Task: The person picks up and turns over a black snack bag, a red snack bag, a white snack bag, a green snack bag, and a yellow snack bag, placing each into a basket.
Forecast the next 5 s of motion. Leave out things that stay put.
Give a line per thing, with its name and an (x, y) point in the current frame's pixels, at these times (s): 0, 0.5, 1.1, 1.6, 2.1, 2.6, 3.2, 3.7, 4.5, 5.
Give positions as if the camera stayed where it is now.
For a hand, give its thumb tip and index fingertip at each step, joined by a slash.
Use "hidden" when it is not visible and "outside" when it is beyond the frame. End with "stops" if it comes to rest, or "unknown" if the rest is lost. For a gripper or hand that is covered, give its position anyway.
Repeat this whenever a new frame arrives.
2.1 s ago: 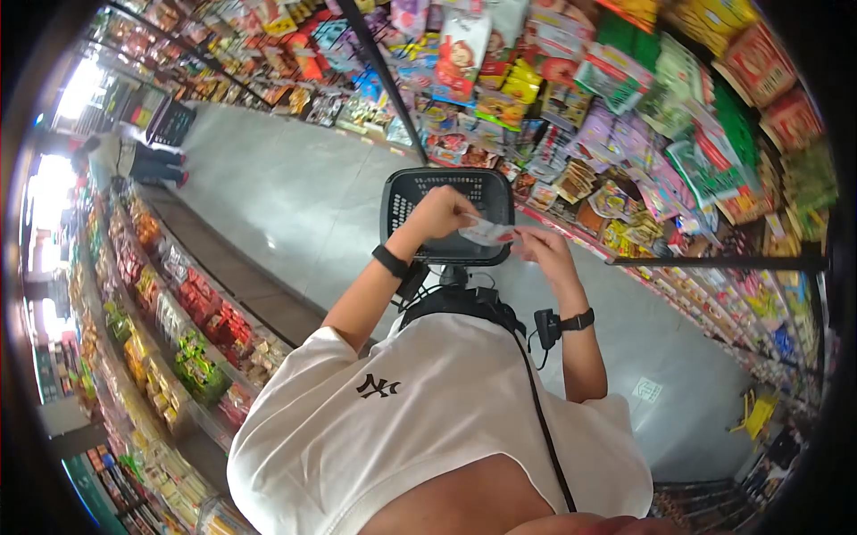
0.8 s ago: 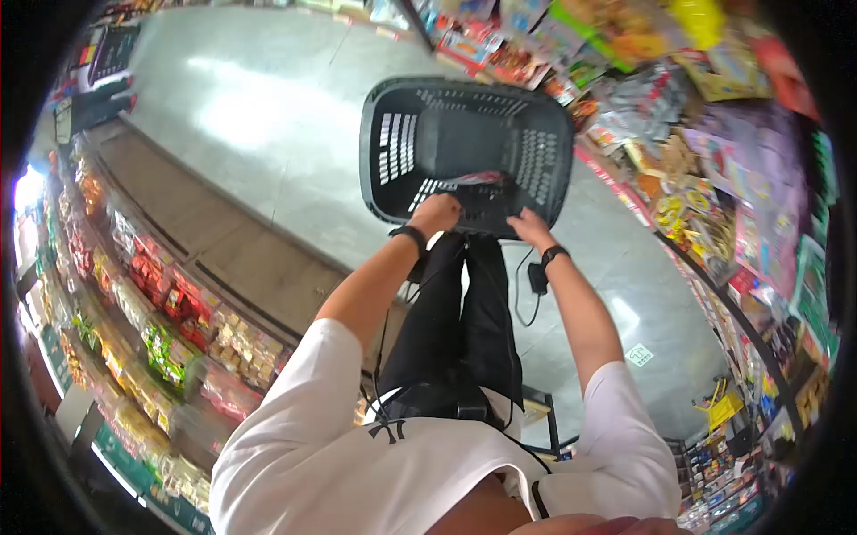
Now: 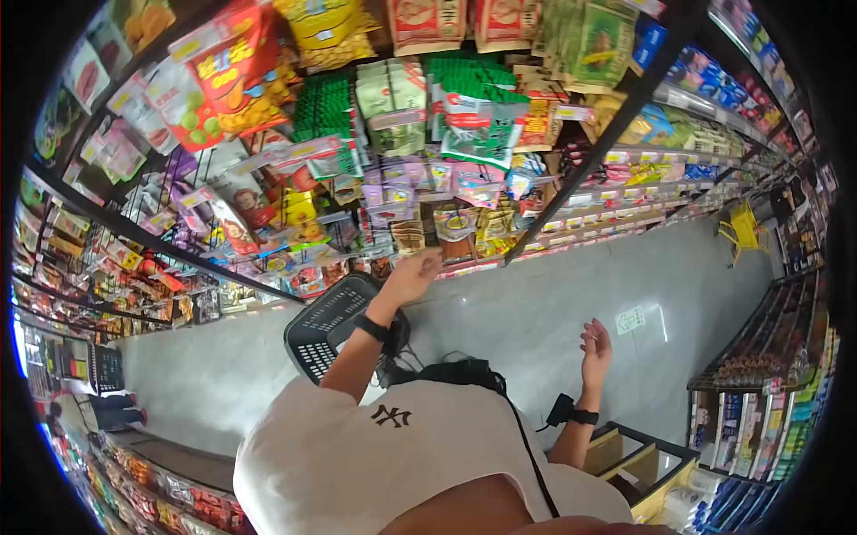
green and white snack bag: (482, 130) (482, 130) (481, 121) (520, 146) (529, 234) (460, 431) (321, 476) (234, 456) (193, 505) (175, 491)
left hand: (438, 269)/(439, 253) (495, 160)/(457, 131) (477, 139)/(465, 129) (517, 153)/(502, 146) (531, 247)/(504, 248) (515, 443)/(479, 439) (357, 485)/(330, 483) (268, 469)/(259, 467) (205, 516)/(205, 508) (190, 499)/(193, 492)
right hand: (588, 333)/(594, 320) (631, 286)/(632, 275) (610, 198)/(602, 192) (603, 187)/(594, 184) (595, 242)/(578, 237) (489, 420)/(468, 413) (342, 444)/(332, 433) (253, 425)/(259, 414) (194, 476)/(199, 468) (178, 465)/(186, 459)

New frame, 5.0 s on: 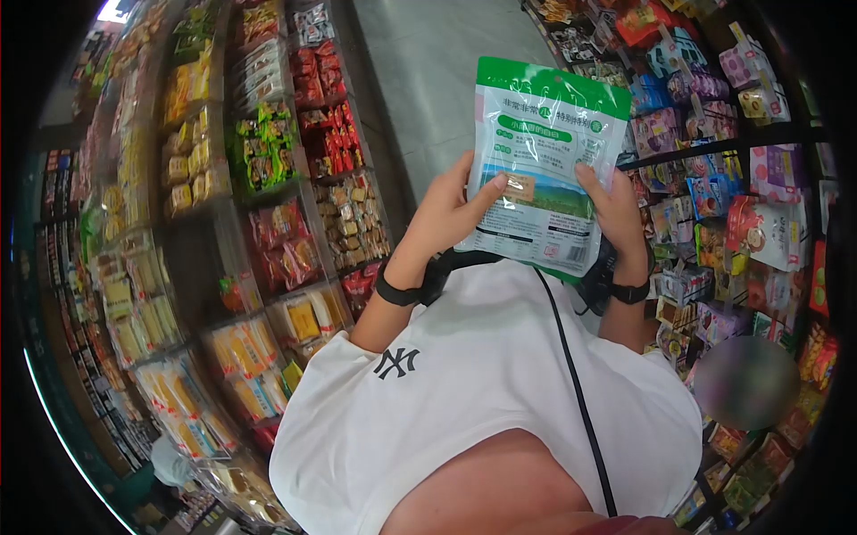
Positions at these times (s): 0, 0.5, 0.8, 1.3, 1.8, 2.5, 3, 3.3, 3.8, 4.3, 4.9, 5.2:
green and white snack bag: (541, 167) (589, 115) (580, 134) (571, 156) (597, 217) (578, 245) (542, 249) (578, 236) stops
left hand: (504, 180)/(497, 165) (594, 85)/(590, 76) (607, 79)/(607, 73) (601, 84)/(597, 84) (642, 175)/(646, 178) (591, 229)/(591, 232) (549, 243)/(541, 236) (547, 241)/(539, 238) (623, 258)/(617, 255) (654, 396)/(651, 394) (680, 464)/(679, 466) (697, 459)/(696, 460)
right hand: (582, 167)/(572, 163) (655, 112)/(645, 114) (655, 123)/(657, 118) (637, 139)/(639, 139) (656, 238)/(661, 236) (607, 265)/(609, 260) (564, 263)/(564, 259) (561, 265)/(561, 266) (580, 328)/(576, 329) (550, 467)/(551, 460) (606, 472)/(606, 465) (646, 470)/(646, 467)

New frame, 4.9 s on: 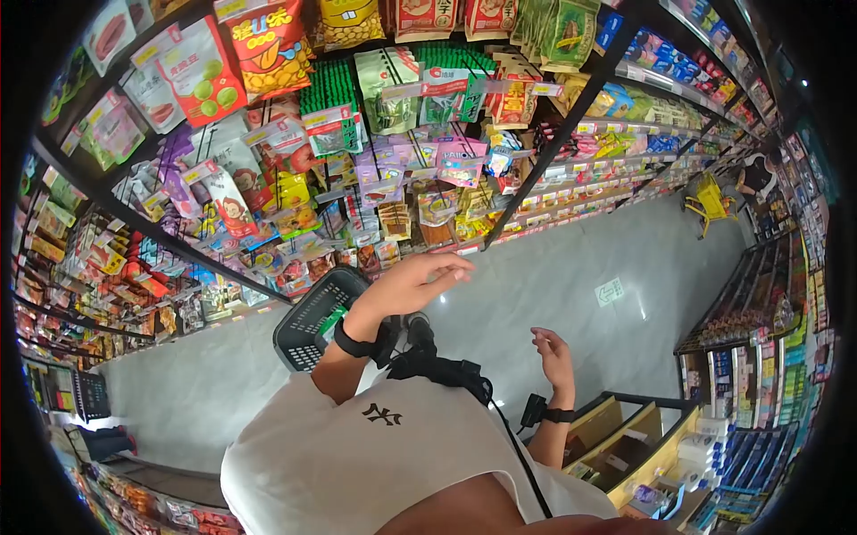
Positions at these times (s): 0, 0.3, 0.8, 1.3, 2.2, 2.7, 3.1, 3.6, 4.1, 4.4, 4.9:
tan and red snack bag with yellow lettering: (513, 103) (513, 103) (513, 103) (507, 99) (538, 147) (572, 219) (591, 263) (560, 421) (490, 469) (422, 445) (337, 416)
left hand: (459, 278)/(472, 269) (475, 215)/(484, 208) (474, 155)/(476, 151) (500, 145)/(495, 142) (527, 222)/(519, 213) (592, 231)/(562, 221) (600, 294)/(571, 272) (570, 435)/(532, 432) (504, 473)/(469, 473) (441, 453)/(407, 449) (361, 426)/(337, 420)
right hand: (538, 335)/(534, 331) (547, 253)/(547, 247) (525, 140)/(535, 135) (506, 117)/(507, 113) (551, 164)/(549, 156) (590, 232)/(581, 213) (612, 282)/(606, 278) (562, 380)/(538, 388) (486, 429)/(467, 434) (423, 402)/(404, 406) (344, 377)/(336, 380)

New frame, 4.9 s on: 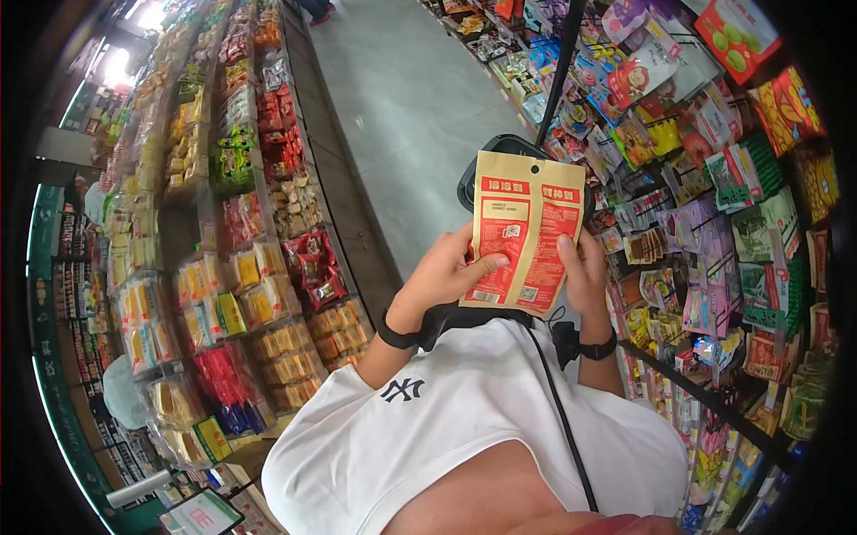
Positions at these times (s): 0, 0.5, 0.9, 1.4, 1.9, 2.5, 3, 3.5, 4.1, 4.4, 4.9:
tan and red snack bag with yellow lettering: (524, 233) (437, 167) (409, 149) (432, 104) (503, 97) (508, 190) (497, 210) stops
left hand: (508, 259)/(501, 229) (396, 182)/(401, 161) (357, 148)/(370, 136) (389, 91)/(400, 89) (473, 74)/(476, 66) (496, 174)/(499, 174) (483, 197)/(481, 199) (500, 138)/(504, 141) (560, 231)/(567, 240) (571, 376)/(578, 391) (657, 385)/(661, 402)
right hand: (561, 235)/(548, 225) (449, 160)/(447, 157) (410, 136)/(418, 134) (439, 86)/(441, 86) (518, 92)/(520, 89) (517, 190)/(519, 186) (499, 218)/(500, 219) (533, 207)/(543, 206) (547, 386)/(555, 384) (538, 450)/(544, 444) (608, 437)/(608, 430)

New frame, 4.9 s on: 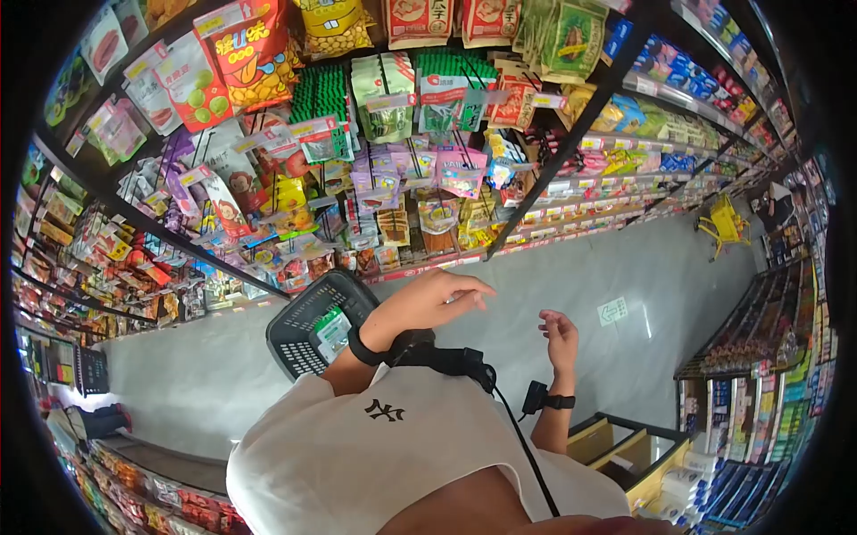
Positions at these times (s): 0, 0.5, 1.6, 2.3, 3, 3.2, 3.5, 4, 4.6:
tan and red sunflower seed bag: (514, 103) (514, 103) (527, 125) (433, 323) (324, 452) (293, 412) (253, 380) (230, 381) (191, 451)
left hand: (472, 299)/(494, 292) (462, 203)/(475, 197) (494, 216)/(491, 207) (461, 390)/(440, 376) (349, 472)/(313, 460) (315, 450)/(282, 429) (271, 413)/(250, 396) (242, 408)/(231, 395) (205, 471)/(191, 460)
right hand: (549, 316)/(543, 315) (523, 197)/(530, 184) (536, 149)/(533, 145) (473, 314)/(466, 295) (345, 414)/(303, 387) (315, 380)/(286, 363) (276, 359)/(256, 342) (250, 363)/(236, 349) (200, 439)/(188, 422)

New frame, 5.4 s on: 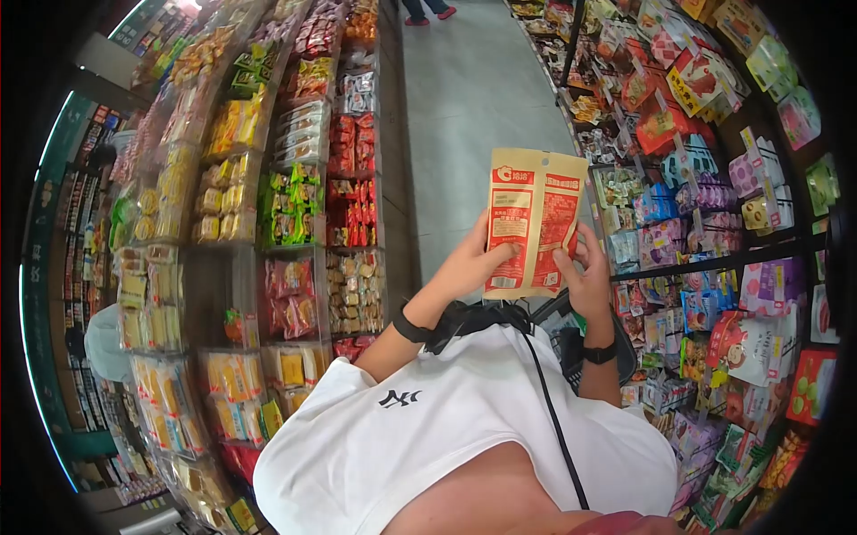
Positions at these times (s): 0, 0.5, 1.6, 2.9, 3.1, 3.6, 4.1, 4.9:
tan and red sunflower seed bag: (532, 223) (523, 182) (553, 263) (662, 386) (658, 372) (639, 360) (651, 385) (614, 393)
left hand: (514, 249)/(511, 207) (494, 196)/(507, 164) (537, 265)/(551, 242) (643, 406)/(680, 344) (640, 390)/(674, 330) (620, 367)/(649, 320) (639, 389)/(661, 346) (614, 384)/(616, 380)
right hand: (556, 251)/(568, 220) (540, 212)/(561, 191) (555, 299)/(584, 286) (649, 414)/(669, 408) (644, 402)/(665, 397) (623, 388)/(645, 385) (638, 412)/(656, 405) (616, 409)/(620, 406)

